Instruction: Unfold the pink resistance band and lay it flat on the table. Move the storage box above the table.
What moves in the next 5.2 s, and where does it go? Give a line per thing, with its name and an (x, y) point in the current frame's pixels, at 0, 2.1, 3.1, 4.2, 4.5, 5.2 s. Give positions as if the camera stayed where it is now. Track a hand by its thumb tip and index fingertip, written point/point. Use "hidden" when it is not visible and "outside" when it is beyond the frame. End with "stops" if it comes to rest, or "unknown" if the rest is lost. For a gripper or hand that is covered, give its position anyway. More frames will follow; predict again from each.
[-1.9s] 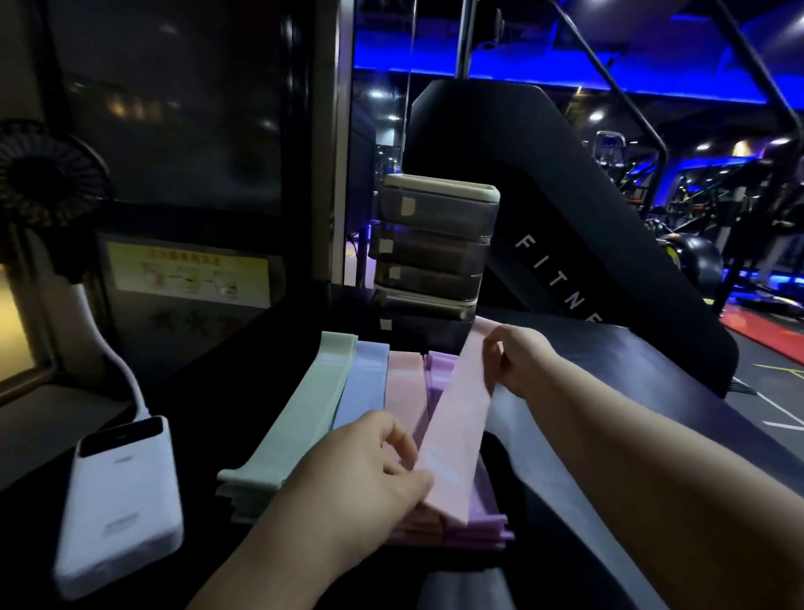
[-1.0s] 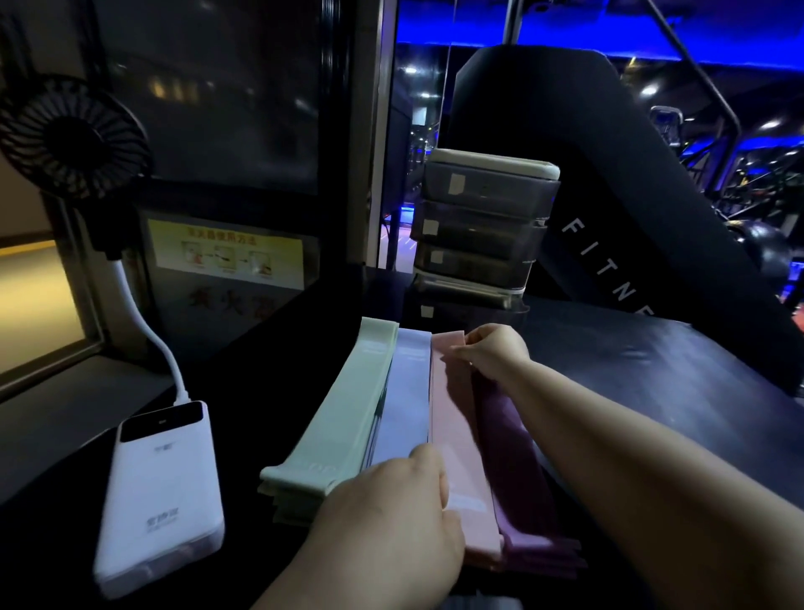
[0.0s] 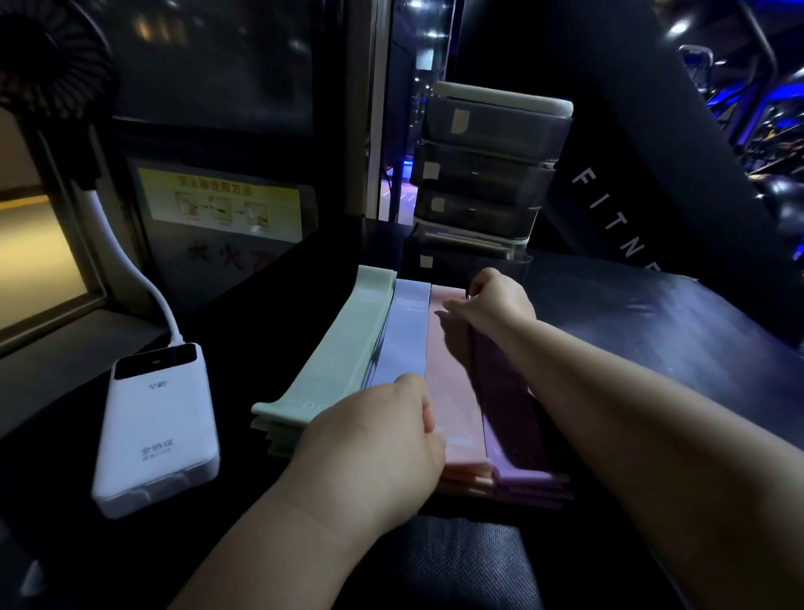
pink resistance band: (452, 377) (451, 355) stops
storage box with translucent drawers: (485, 184) (469, 194) (536, 220) (695, 282) (697, 290) (714, 304)
translucent gray drawer: (465, 263) (454, 269) (516, 299) (661, 399) (664, 410) (677, 434)
left hand: (446, 413)/(425, 415) (399, 193)/(399, 216) (470, 228)/(484, 234) (643, 293)/(638, 300) (662, 306)/(650, 299) (681, 335)/(659, 314)
right hand: (448, 300)/(471, 297) (536, 226)/(526, 232) (616, 233)/(582, 246) outside/(786, 344) outside/(786, 352) outside

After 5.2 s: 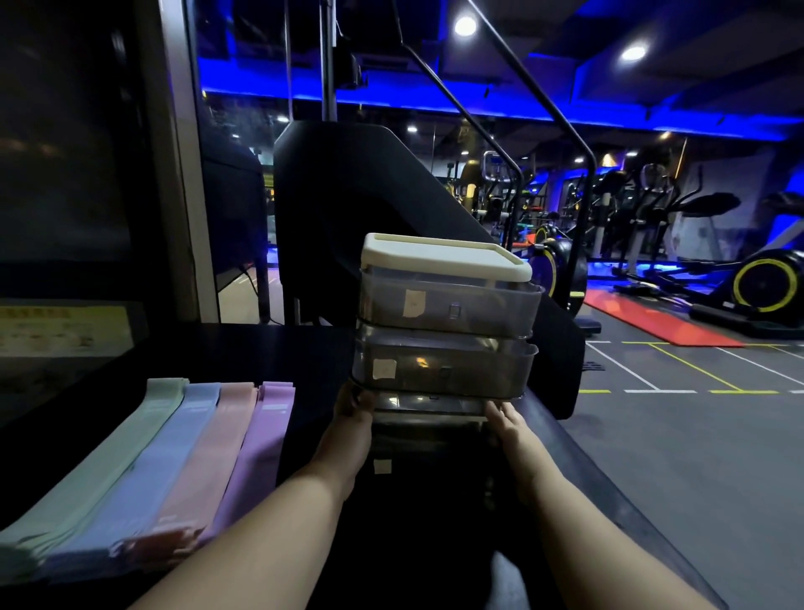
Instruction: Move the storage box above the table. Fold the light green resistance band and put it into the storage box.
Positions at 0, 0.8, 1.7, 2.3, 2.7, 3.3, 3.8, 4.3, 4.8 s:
translucent gray drawer: (433, 463) (436, 480) (454, 471) stops
light green resistance bands: (103, 468) (103, 468) (103, 468) (103, 468) (103, 468) (184, 479) (186, 483) (190, 478) (189, 474)
left hand: (368, 393)/(364, 379) (369, 417)/(359, 417) (297, 427)/(295, 432) (107, 439)/(106, 441) (92, 460)/(72, 465) (67, 479)/(56, 489) (96, 461)/(77, 472) (109, 447)/(101, 461) (108, 437)/(110, 442)
right hand: (480, 393)/(482, 382) (488, 429)/(481, 431) (350, 439)/(353, 436) (189, 441)/(182, 446) (119, 463)/(114, 464) (117, 480)/(116, 460) (116, 475)/(118, 460) (117, 473)/(117, 458) (132, 444)/(123, 443)

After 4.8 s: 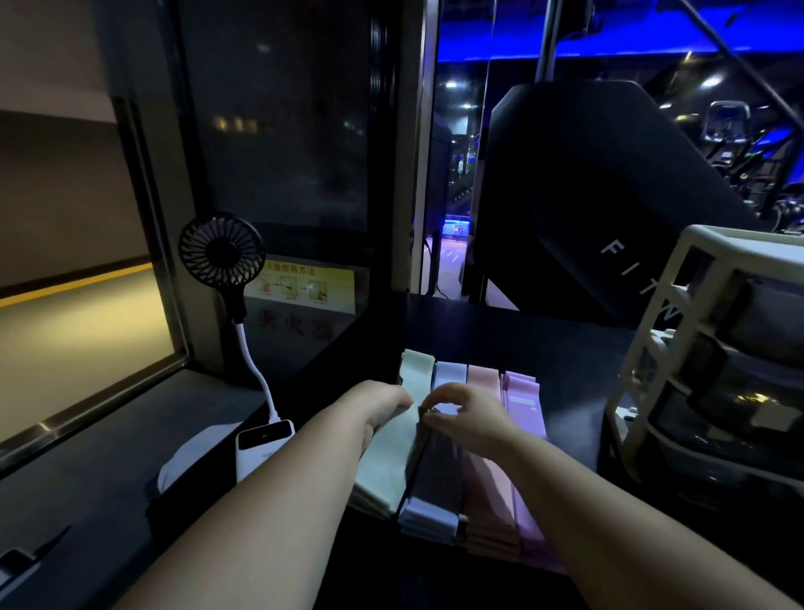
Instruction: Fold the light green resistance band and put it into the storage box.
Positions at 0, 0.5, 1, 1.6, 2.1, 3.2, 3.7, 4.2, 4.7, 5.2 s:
translucent gray drawer: (729, 522) (729, 522) (729, 522) (729, 522) (729, 522) (729, 522) (729, 522) (729, 522) (729, 522) (764, 566)
light green resistance bands: (400, 428) (393, 383) (501, 345) (716, 435) (770, 471) outside outside outside outside outside
left hand: (410, 404)/(413, 409) (406, 323)/(405, 341) (495, 249)/(478, 286) (657, 321)/(640, 332) (666, 347)/(663, 360) (794, 558)/(750, 479) (791, 541)/(738, 455) (763, 538)/(711, 451) (750, 519)/(716, 464) (744, 519)/(672, 452)
right hand: (426, 414)/(419, 411) (409, 343)/(426, 328) (463, 351)/(498, 280) (617, 421)/(607, 361) (681, 478)/(630, 438) outside outside outside outside outside

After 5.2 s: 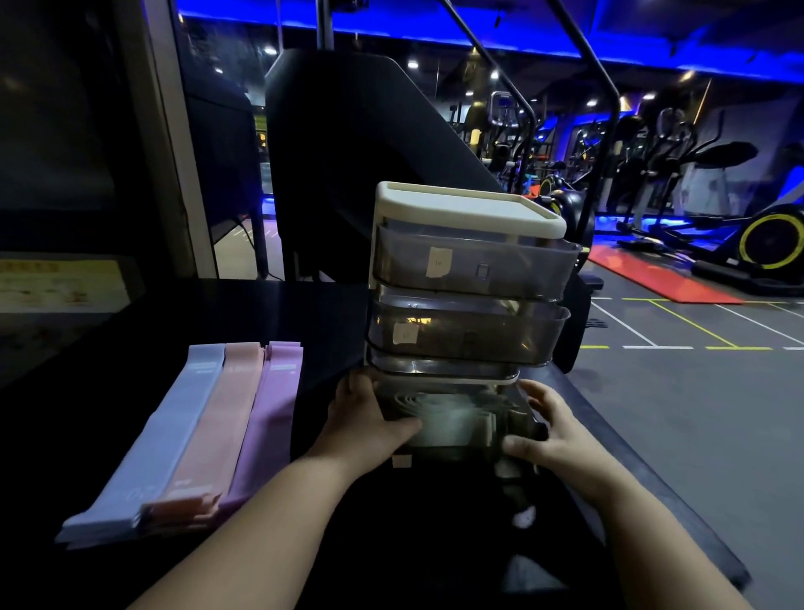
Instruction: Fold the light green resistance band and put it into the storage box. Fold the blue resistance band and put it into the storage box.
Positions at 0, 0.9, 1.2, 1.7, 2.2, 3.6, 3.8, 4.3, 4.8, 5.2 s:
translucent gray drawer: (457, 450) (452, 440) (450, 421) (447, 407) (445, 402) (441, 400) stops
light green resistance bands: (450, 420) (448, 411) (447, 402) (444, 391) hidden hidden hidden hidden hidden hidden
blue resistance bands: (162, 433) (162, 433) (162, 433) (162, 433) (162, 433) (162, 433) (162, 433) (162, 433) (162, 433) (74, 446)
left hand: (416, 420)/(380, 382) (410, 449)/(359, 358) (409, 434)/(377, 359) (409, 414)/(376, 351) (408, 402)/(375, 363) (389, 395)/(369, 377) (374, 399)/(347, 376) (214, 395)/(205, 381) (161, 420)/(145, 410) (154, 413)/(140, 425)
right hand: (493, 451)/(510, 384) (489, 451)/(511, 379) (484, 437)/(500, 374) (479, 418)/(488, 376) (477, 401)/(493, 377) (482, 392)/(509, 402) (423, 403)/(446, 408) (252, 416)/(271, 411) (177, 420)/(186, 406) (165, 438)/(179, 413)

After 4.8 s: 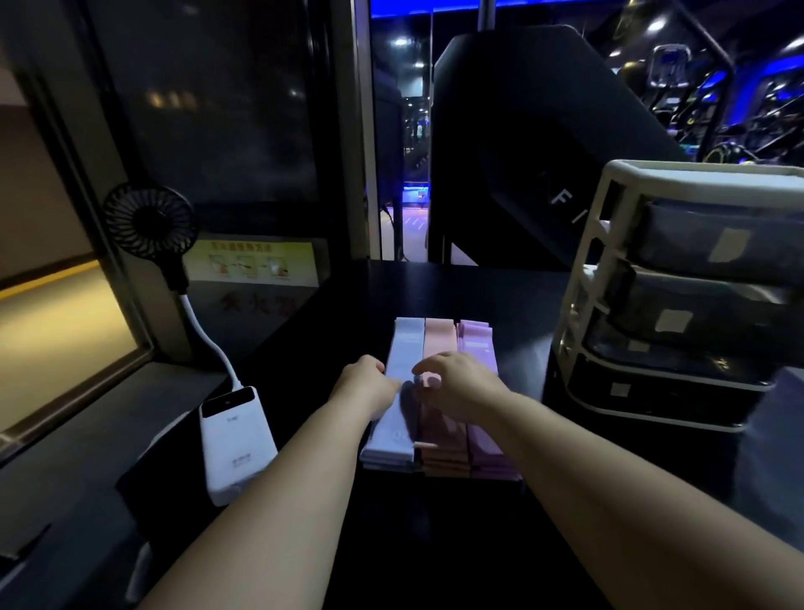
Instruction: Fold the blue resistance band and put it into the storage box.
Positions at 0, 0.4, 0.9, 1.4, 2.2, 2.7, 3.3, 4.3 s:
pink resistance band: (440, 415) (440, 415) (440, 415) (440, 415) (430, 408) (430, 385) (428, 390) (435, 392)
blue resistance bands: (401, 392) (399, 393) (398, 396) (397, 395) (386, 393) (381, 397) (385, 396) (385, 432)
left hand: (399, 377)/(380, 367) (388, 371)/(372, 379) (404, 371)/(381, 380) (406, 365)/(381, 360) (391, 345)/(372, 340) (380, 354)/(367, 345) (380, 357)/(367, 330) (427, 349)/(418, 364)
right hand: (414, 379)/(412, 369) (401, 393)/(404, 373) (405, 389)/(408, 367) (406, 392)/(411, 366) (407, 379)/(414, 339) (445, 347)/(449, 373) (428, 357)/(438, 373) (439, 365)/(447, 353)

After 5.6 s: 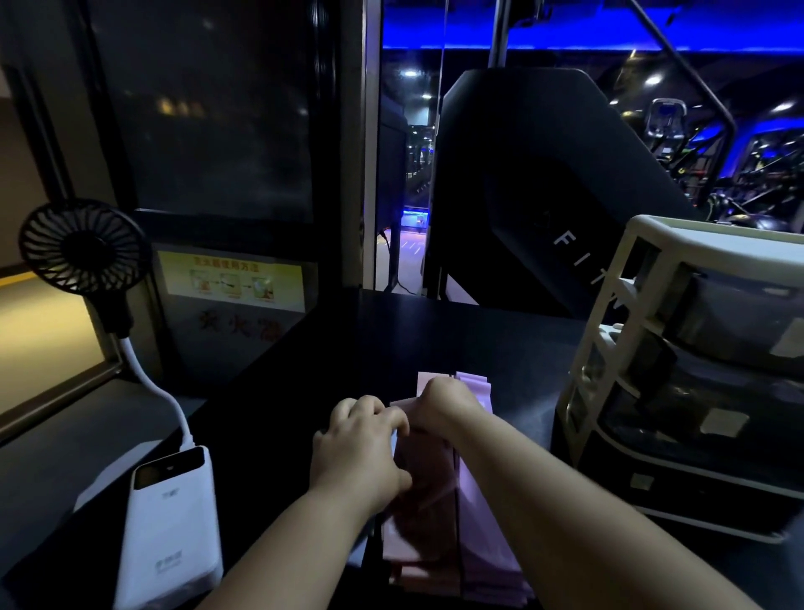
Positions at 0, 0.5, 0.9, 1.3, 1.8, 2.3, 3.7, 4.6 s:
pink resistance band: (421, 465) (430, 463) (426, 455) (424, 458) (419, 467) (421, 471) (426, 486) (426, 486)
blue resistance bands: (377, 497) (363, 518) (360, 520) (362, 524) (366, 520) (362, 521) (355, 486) (349, 463)
left hand: (410, 466)/(407, 424) (430, 461)/(402, 435) (420, 426)/(402, 429) (415, 430)/(403, 426) (416, 437)/(405, 423) (414, 439)/(404, 425) (390, 416)/(413, 422) (361, 395)/(340, 410)
right hand: (422, 411)/(433, 424) (436, 399)/(436, 392) (452, 382)/(452, 378) (439, 384)/(454, 368) (428, 516)/(427, 500) (422, 557)/(413, 531) (416, 480)/(425, 484) (366, 419)/(388, 432)

